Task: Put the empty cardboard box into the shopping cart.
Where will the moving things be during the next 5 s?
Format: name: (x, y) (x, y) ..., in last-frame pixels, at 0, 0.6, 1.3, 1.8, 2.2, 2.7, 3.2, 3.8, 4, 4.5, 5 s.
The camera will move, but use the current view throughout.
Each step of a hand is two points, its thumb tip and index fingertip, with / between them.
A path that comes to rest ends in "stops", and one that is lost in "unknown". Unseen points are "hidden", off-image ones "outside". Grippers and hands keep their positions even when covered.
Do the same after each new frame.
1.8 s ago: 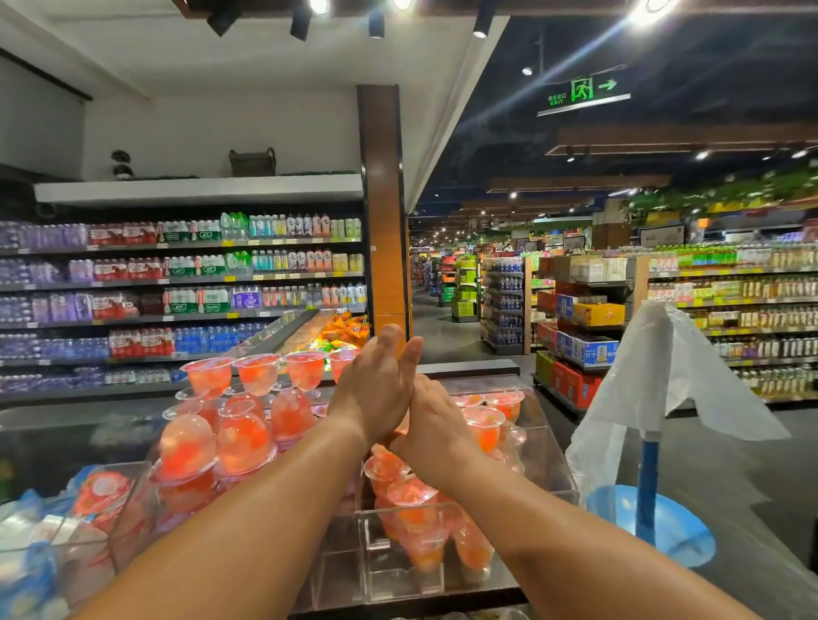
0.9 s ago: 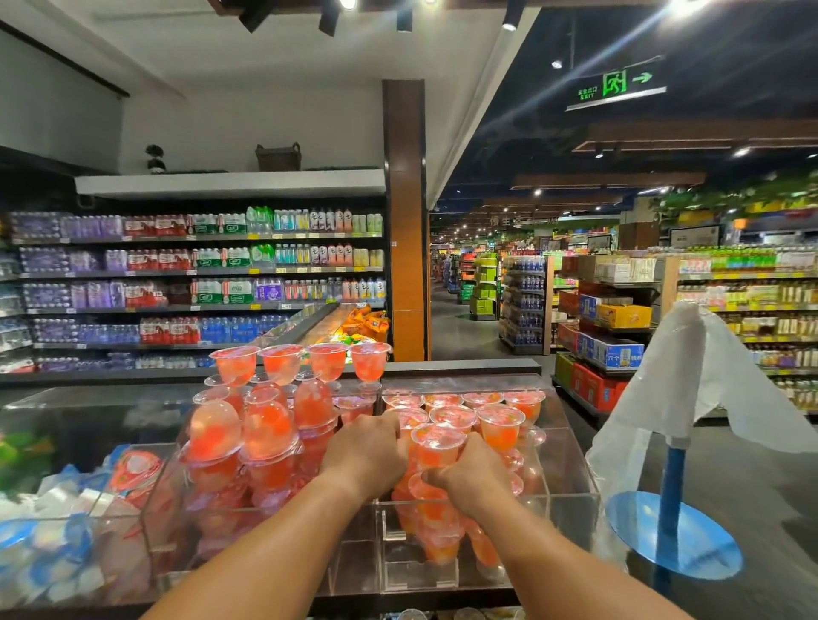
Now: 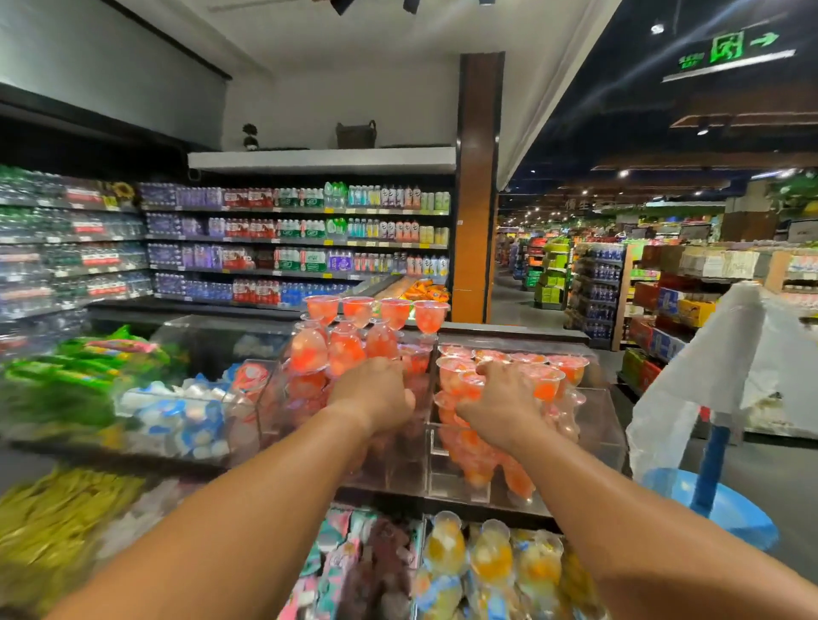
left hand: (404, 390)/(401, 386) outside unknown
right hand: (454, 402)/(478, 368) outside unknown

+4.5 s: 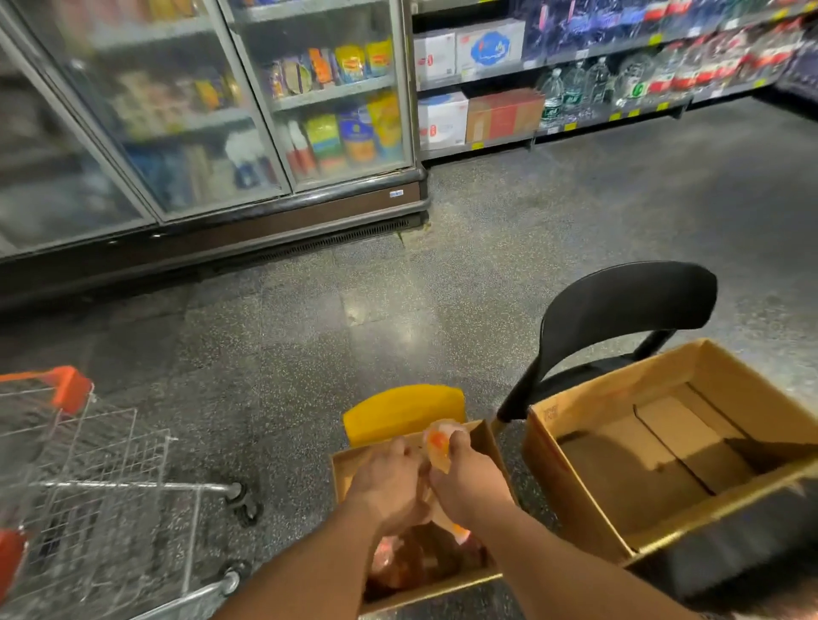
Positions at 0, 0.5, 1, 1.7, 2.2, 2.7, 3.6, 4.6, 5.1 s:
orange jelly cup: (442, 442) (658, 405) hidden hidden hidden hidden hidden hidden hidden
orange jelly cup: (447, 515) (630, 573) hidden hidden hidden hidden hidden hidden hidden
left hand: (431, 503)/(427, 465) (626, 495)/(640, 435) unknown
right hand: (431, 463)/(451, 443) (653, 446)/(677, 436) unknown

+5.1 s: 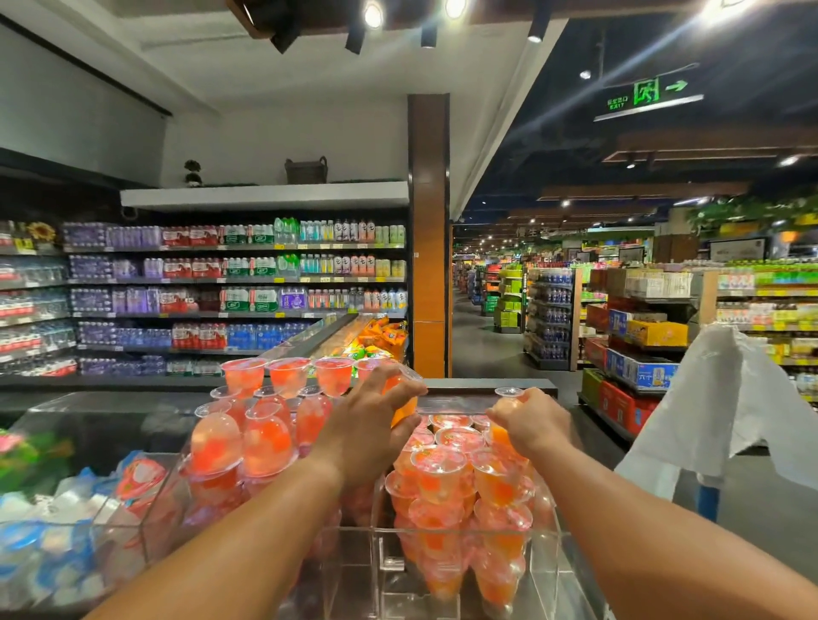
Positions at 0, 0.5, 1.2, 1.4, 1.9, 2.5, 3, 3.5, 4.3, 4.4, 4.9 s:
orange jelly cup: (507, 419) (511, 395) (511, 395) (511, 395) (511, 395) (511, 395) (511, 395) hidden hidden hidden hidden
orange jelly cup: (401, 394) (410, 393) (437, 396) (442, 411) (449, 435) (455, 429) (455, 429) hidden hidden hidden hidden
left hand: (420, 412)/(425, 380) (439, 412)/(409, 360) (428, 400)/(406, 348) (413, 413)/(395, 363) (396, 424)/(383, 385) (395, 429)/(383, 391) (255, 533)/(238, 468) unknown
right hand: (491, 405)/(518, 402) (435, 433)/(401, 379) (437, 411)/(425, 351) (447, 403)/(421, 391) (453, 422)/(433, 420) (454, 427)/(419, 408) (320, 525)/(320, 515) unknown

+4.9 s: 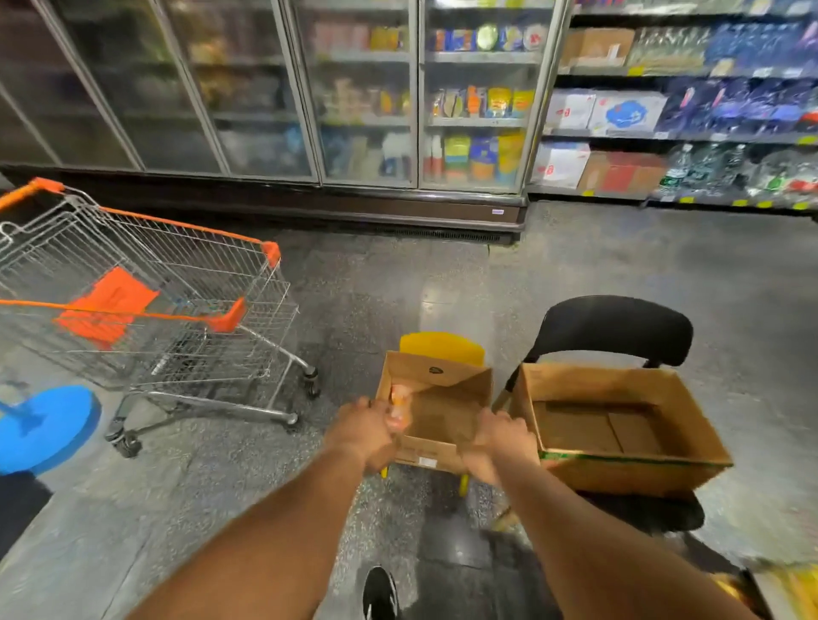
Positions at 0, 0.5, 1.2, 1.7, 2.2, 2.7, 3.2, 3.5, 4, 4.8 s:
orange jelly cup: hidden hidden (399, 388) (418, 388) (439, 389) (490, 308) (800, 262) hidden hidden hidden
orange jelly cup: hidden hidden hidden hidden hidden hidden (676, 278) outside hidden hidden
left hand: (400, 429)/(386, 410) (406, 394)/(394, 381) (406, 415)/(387, 398) (405, 411)/(395, 402) (417, 392)/(413, 382) (460, 300)/(460, 290) (656, 260)/(674, 243) outside unknown
right hand: (465, 440)/(476, 423) (433, 383)/(444, 378) (398, 392)/(400, 395) unknown

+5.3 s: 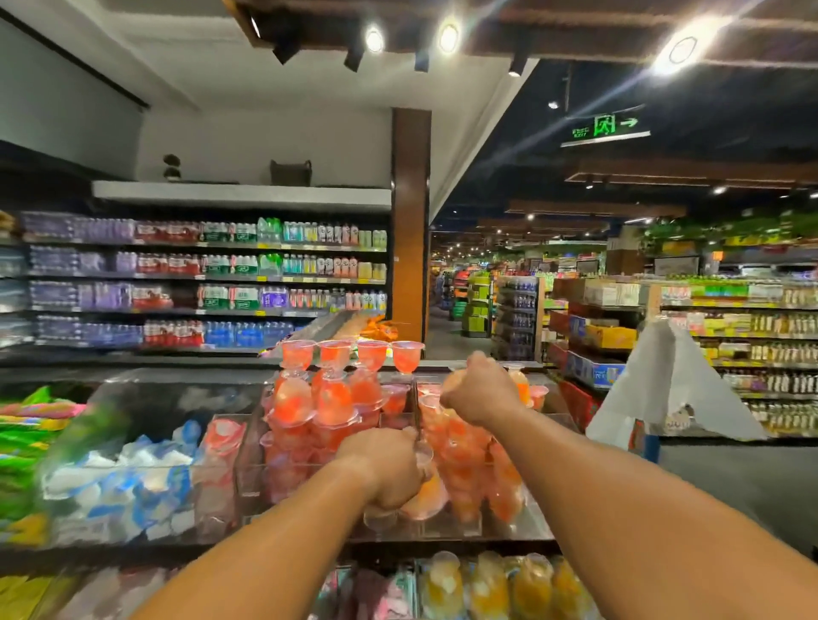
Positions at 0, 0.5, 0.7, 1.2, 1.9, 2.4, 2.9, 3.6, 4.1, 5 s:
orange jelly cup: (455, 386) (432, 385) (432, 386) (442, 378) stops
orange jelly cup: (423, 492) (410, 436) (411, 432) (421, 407) (463, 394) (465, 393) stops
orange jelly cup: (381, 511) (377, 451) (378, 444) (389, 419) (399, 418) (403, 418) (427, 386) (512, 351) (513, 388) (508, 395)
left hand: (424, 460)/(409, 445) (417, 412)/(402, 408) (419, 409)/(405, 404) (429, 387)/(414, 384) (430, 391)/(422, 378) (433, 392)/(426, 380) (461, 358)/(447, 350) (494, 314)/(495, 325) (434, 371)/(439, 380) (494, 407)/(452, 379)
right hand: (442, 396)/(466, 368) (428, 380)/(438, 369) (433, 381)/(441, 371) (421, 417)/(416, 368) (447, 399)/(470, 391) (449, 397)/(479, 375) (460, 388)/(462, 355) (506, 349)/(511, 345) (500, 391)/(520, 371) (491, 406)/(521, 371)

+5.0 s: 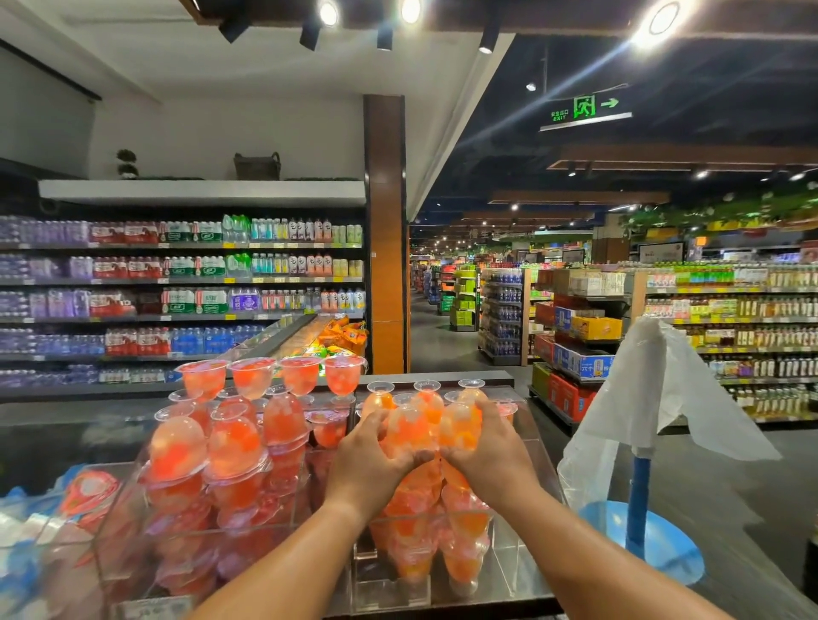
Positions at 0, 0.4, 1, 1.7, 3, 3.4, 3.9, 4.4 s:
left hand: (437, 448)/(390, 407) (394, 442)/(368, 410) unknown
right hand: (438, 443)/(477, 393) (440, 436)/(473, 393) outside unknown

